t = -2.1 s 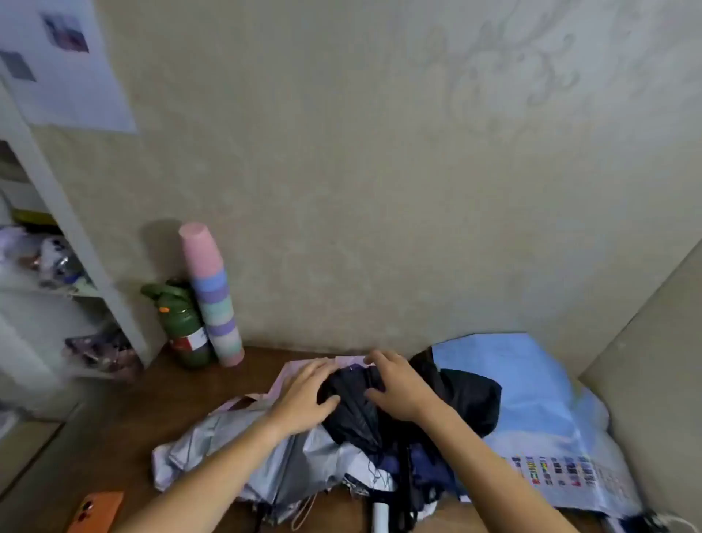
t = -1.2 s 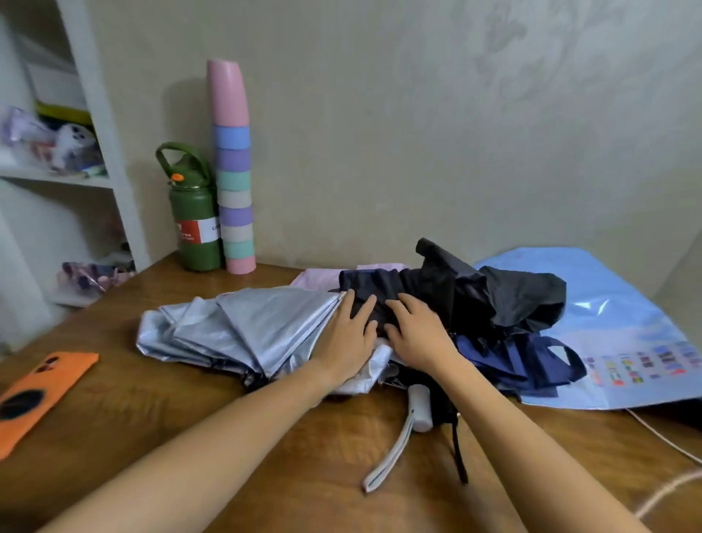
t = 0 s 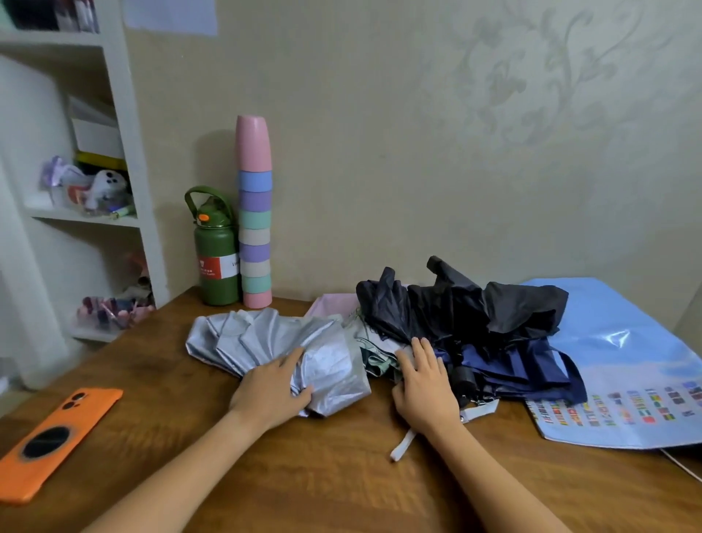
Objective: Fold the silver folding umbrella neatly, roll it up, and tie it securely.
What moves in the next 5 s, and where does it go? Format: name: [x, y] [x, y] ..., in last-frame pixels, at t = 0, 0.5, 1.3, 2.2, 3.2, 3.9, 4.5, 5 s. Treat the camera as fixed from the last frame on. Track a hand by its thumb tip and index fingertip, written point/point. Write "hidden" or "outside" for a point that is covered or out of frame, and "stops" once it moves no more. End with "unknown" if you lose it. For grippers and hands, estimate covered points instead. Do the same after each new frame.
silver folding umbrella: [283, 354] [284, 399] [278, 380] [273, 350] [277, 351] [276, 359] stops
left hand: [313, 381]/[300, 338] [234, 434]/[261, 403] [216, 419]/[238, 397] [228, 386]/[213, 373] [215, 406]/[239, 406] [224, 409]/[230, 396] [236, 405]/[241, 402] [236, 412]/[240, 399]
right hand: [400, 381]/[399, 351] [380, 401]/[371, 380] [304, 396]/[319, 352] [287, 413]/[286, 354] [269, 415]/[269, 401] [263, 434]/[263, 437] [263, 446]/[267, 438] [267, 442]/[266, 437]

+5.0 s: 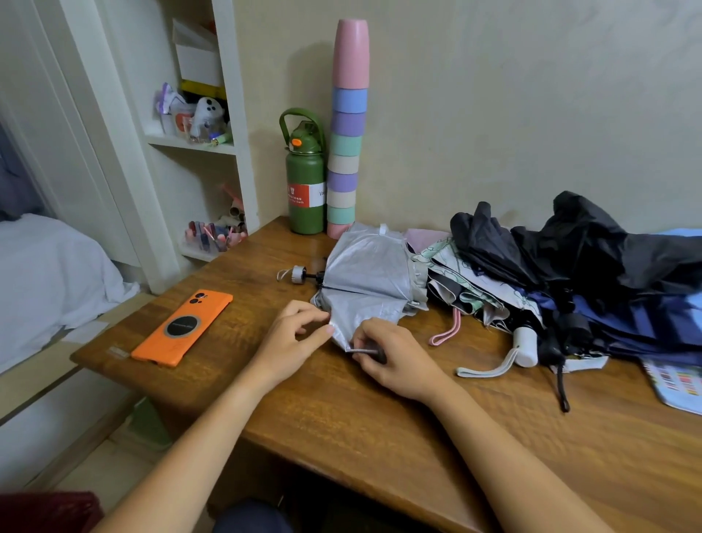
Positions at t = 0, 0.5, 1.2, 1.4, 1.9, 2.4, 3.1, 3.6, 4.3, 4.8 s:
silver folding umbrella: [370, 284] [370, 284] [370, 285] [368, 284] [366, 279] [368, 278] [365, 275] [356, 273] [349, 281] [364, 280]
left hand: [330, 325]/[334, 315] [327, 345]/[338, 319] [335, 330]/[335, 340] [323, 319]/[322, 330] [310, 311]/[317, 309] [319, 320]/[313, 316] [333, 304]/[344, 298] [298, 267]/[344, 296] [286, 308]/[294, 302] [297, 282]/[300, 291]
right hand: [359, 355]/[360, 350] [367, 350]/[354, 335] [351, 356]/[355, 340] [362, 349]/[360, 341] [370, 328]/[373, 327] [363, 326]/[369, 324] [367, 274]/[383, 279] [373, 246]/[388, 271] [365, 292]/[378, 305] [364, 297]/[356, 266]

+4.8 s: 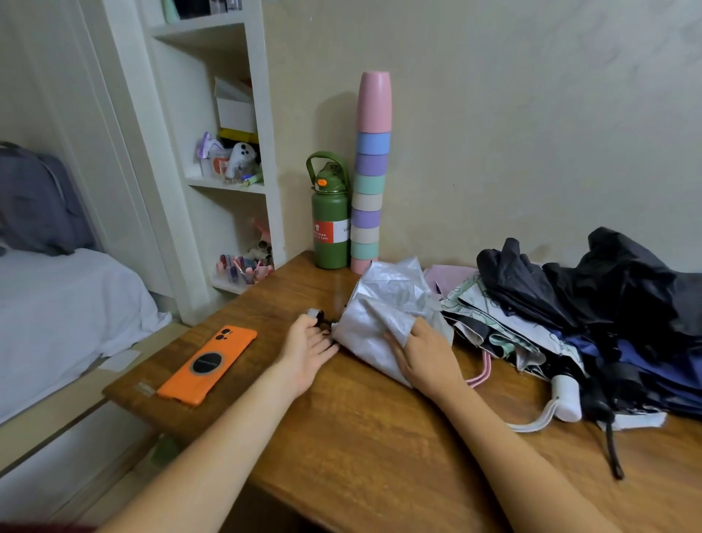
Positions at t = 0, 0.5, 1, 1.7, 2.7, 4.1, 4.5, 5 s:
silver folding umbrella: [387, 319] [378, 344] [382, 337] [384, 339] [383, 337] [379, 340] stops
left hand: [320, 321]/[323, 329] [309, 351]/[324, 344] [350, 388]/[353, 353] [302, 377]/[321, 377] [321, 380]/[321, 397] [348, 406]/[338, 357] [330, 402]/[317, 345] [319, 397]/[337, 401]
right hand: [387, 337]/[378, 305] [350, 388]/[370, 409] [386, 366]/[390, 346] [366, 377]/[364, 359] [338, 422]/[355, 413] [372, 355]/[391, 363] [362, 357]/[351, 372] [366, 383]/[361, 362]

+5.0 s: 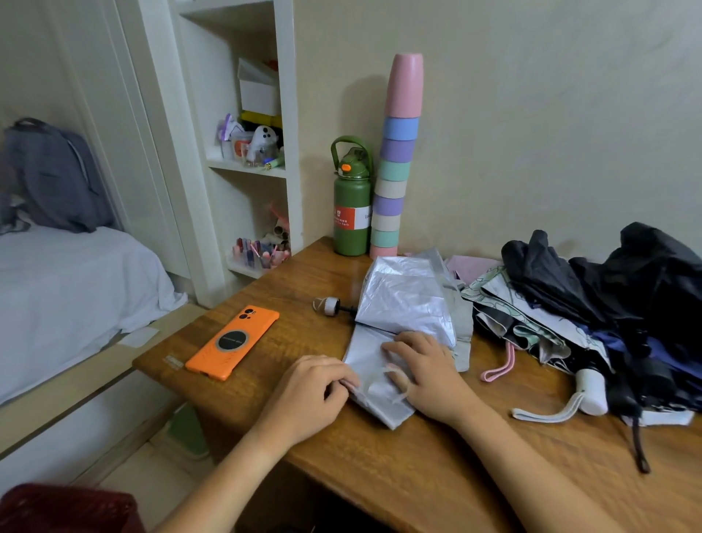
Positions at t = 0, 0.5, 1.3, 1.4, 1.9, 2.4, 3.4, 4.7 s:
left hand: [344, 378]/[361, 382] [343, 340]/[342, 356] [368, 376]/[374, 340] [372, 380]/[374, 338] [364, 353]/[360, 334] [326, 316]/[342, 324] [346, 314]/[352, 328] [370, 322]/[385, 328]
right hand: [389, 366]/[383, 347] [378, 374]/[373, 345] [423, 335]/[418, 322] [434, 327]/[445, 306] [398, 336]/[413, 297] [422, 327]/[427, 313] [419, 320]/[413, 329] [492, 336]/[490, 349]

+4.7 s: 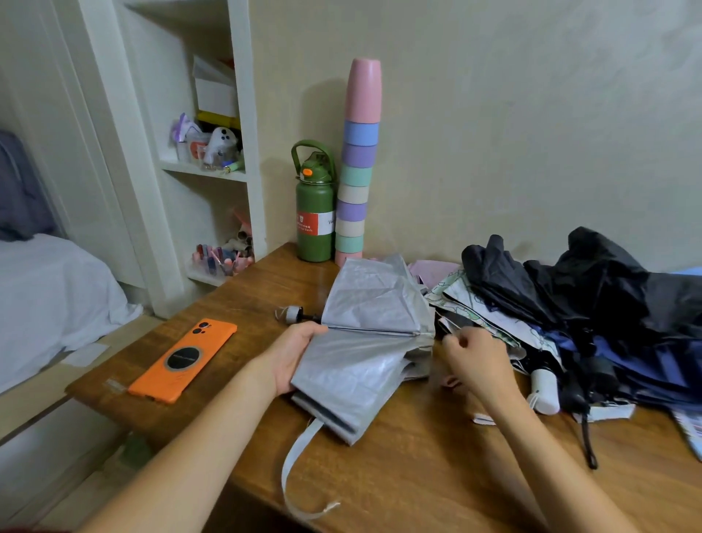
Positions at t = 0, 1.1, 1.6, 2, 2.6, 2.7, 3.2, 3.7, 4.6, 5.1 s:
left hand: [332, 333]/[348, 338] [310, 368]/[341, 347] [379, 388]/[386, 344] [380, 406]/[383, 354] [375, 418]/[376, 355] [374, 404]/[375, 353] [372, 388]/[372, 349] [350, 348]/[361, 346] [311, 335]/[320, 320] [329, 353]/[330, 343]
right hand: [453, 342]/[451, 355] [422, 361]/[434, 369] [428, 357]/[440, 362] [445, 347]/[439, 332] [388, 360]/[391, 331] [405, 342]/[411, 315] [407, 303]/[426, 290] [369, 336]/[383, 301] [390, 370]/[359, 370] [366, 369]/[376, 382]

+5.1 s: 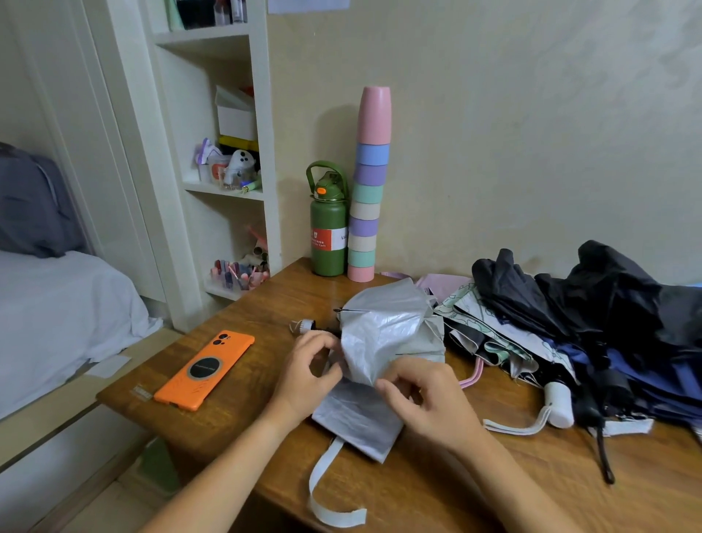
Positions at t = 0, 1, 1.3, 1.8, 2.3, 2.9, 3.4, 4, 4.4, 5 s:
left hand: [342, 364]/[344, 354] [344, 356]/[350, 337] [332, 339]/[341, 355] [342, 334]/[336, 335] [331, 310]/[325, 301] [313, 297]/[362, 334] [355, 326]/[364, 332] [334, 363]/[348, 347] [326, 352]/[310, 383] [333, 378]/[335, 366]
right hand: [378, 378]/[389, 391] [385, 367]/[392, 334] [384, 369]/[383, 353] [405, 355]/[399, 349] [400, 325]/[398, 320] [401, 279]/[402, 281] [390, 400]/[375, 393] [365, 421]/[357, 411] [375, 399]/[373, 396] [380, 390]/[380, 388]

